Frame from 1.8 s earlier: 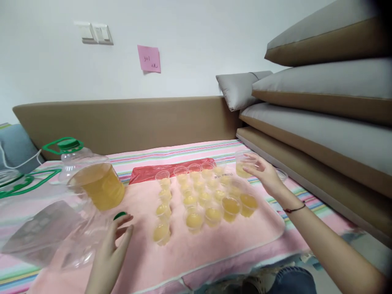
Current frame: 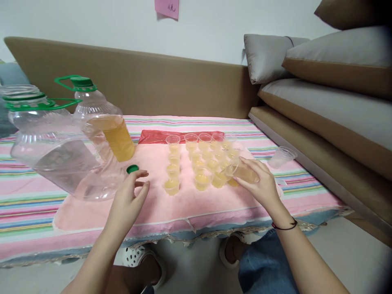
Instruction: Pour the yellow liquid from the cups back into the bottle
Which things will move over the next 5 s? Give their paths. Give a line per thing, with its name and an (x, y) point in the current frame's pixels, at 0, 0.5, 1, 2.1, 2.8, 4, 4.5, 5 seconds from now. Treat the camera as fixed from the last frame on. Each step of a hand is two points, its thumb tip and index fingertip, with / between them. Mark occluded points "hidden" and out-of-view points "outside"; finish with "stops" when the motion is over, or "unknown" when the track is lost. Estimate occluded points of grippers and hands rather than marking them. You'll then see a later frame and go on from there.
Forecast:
clear plastic cup: (241, 171) (239, 171) (234, 169) (236, 167) (241, 170) (293, 144) (283, 150) (283, 152)
right hand: (235, 175)/(238, 159) (235, 174)/(235, 157) (236, 172)/(227, 160) (242, 170)/(231, 164) (243, 173)/(239, 162) (292, 141)/(299, 140) (294, 145)/(298, 142) (305, 140)/(309, 135)

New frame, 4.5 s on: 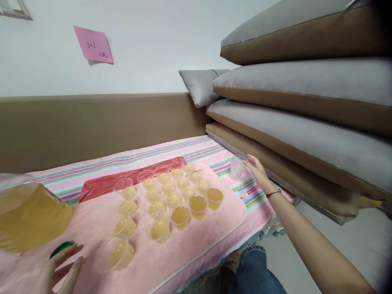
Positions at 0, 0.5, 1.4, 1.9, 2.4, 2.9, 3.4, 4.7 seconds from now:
clear plastic cup: (203, 186) (203, 186) (203, 186) (208, 186) (220, 170) (205, 222) (202, 218) (200, 215)
right hand: (243, 161)/(246, 156) (247, 157)/(250, 151) (210, 191)/(204, 182) (213, 190)/(208, 181) (221, 178)/(220, 163) (201, 234)/(205, 204) (194, 225)/(202, 200) (191, 225)/(197, 203)

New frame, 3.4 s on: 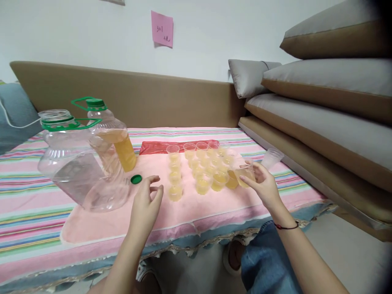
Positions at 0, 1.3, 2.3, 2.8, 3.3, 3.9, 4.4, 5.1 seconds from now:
clear plastic cup: (244, 176) (239, 176) (240, 177) (240, 177) (239, 177) (241, 176) (250, 171) (225, 177)
right hand: (240, 176)/(245, 164) (233, 179)/(238, 167) (232, 180)/(237, 166) (231, 180)/(236, 166) (231, 180)/(236, 167) (231, 179)/(239, 167) (244, 173)/(255, 164) (219, 183)/(222, 168)

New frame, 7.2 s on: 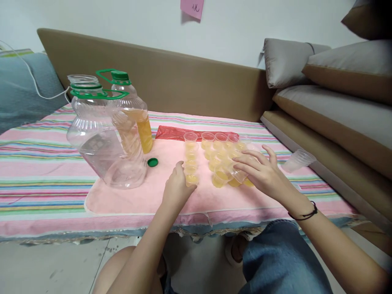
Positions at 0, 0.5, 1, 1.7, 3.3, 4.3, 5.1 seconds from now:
clear plastic cup: (241, 169) (257, 166) (329, 142) (304, 150) (316, 156) stops
clear plastic cup: (191, 179) (191, 179) (191, 179) (188, 173) (201, 175) (211, 169) (211, 167)
left hand: (193, 184)/(184, 163) (192, 181)/(180, 161) (193, 178)/(175, 160) (191, 175)/(174, 159) (213, 175)/(197, 160) (218, 175)/(211, 157) (210, 172)/(214, 155)
right hand: (247, 169)/(232, 168) (255, 173)/(259, 158) (324, 143)/(332, 142) (312, 148)/(318, 147) unknown

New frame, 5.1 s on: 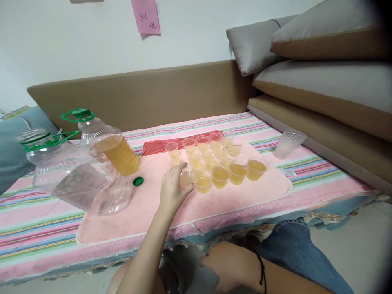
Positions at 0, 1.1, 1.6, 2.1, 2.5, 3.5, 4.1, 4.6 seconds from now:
left hand: (188, 183)/(187, 165) (185, 183)/(190, 165) (185, 182)/(193, 165) (185, 179)/(196, 165) (185, 176)/(199, 165) (189, 173)/(200, 169) (182, 174)/(196, 170) (179, 177)/(193, 166)

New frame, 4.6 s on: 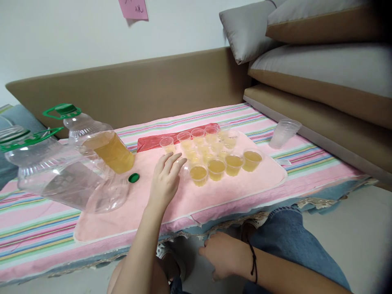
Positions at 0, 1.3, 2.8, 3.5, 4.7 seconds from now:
clear plastic cup: (180, 169) (188, 165) (173, 174) (193, 179) (282, 124)
left hand: (173, 172)/(187, 160) (186, 163)/(198, 157) (186, 176)/(173, 160) (206, 184)/(188, 164) (153, 166)/(152, 163)
right hand: (213, 284)/(207, 258) (214, 283)/(207, 258) (208, 267)/(199, 248) (206, 186)/(196, 157) (284, 122)/(281, 115)

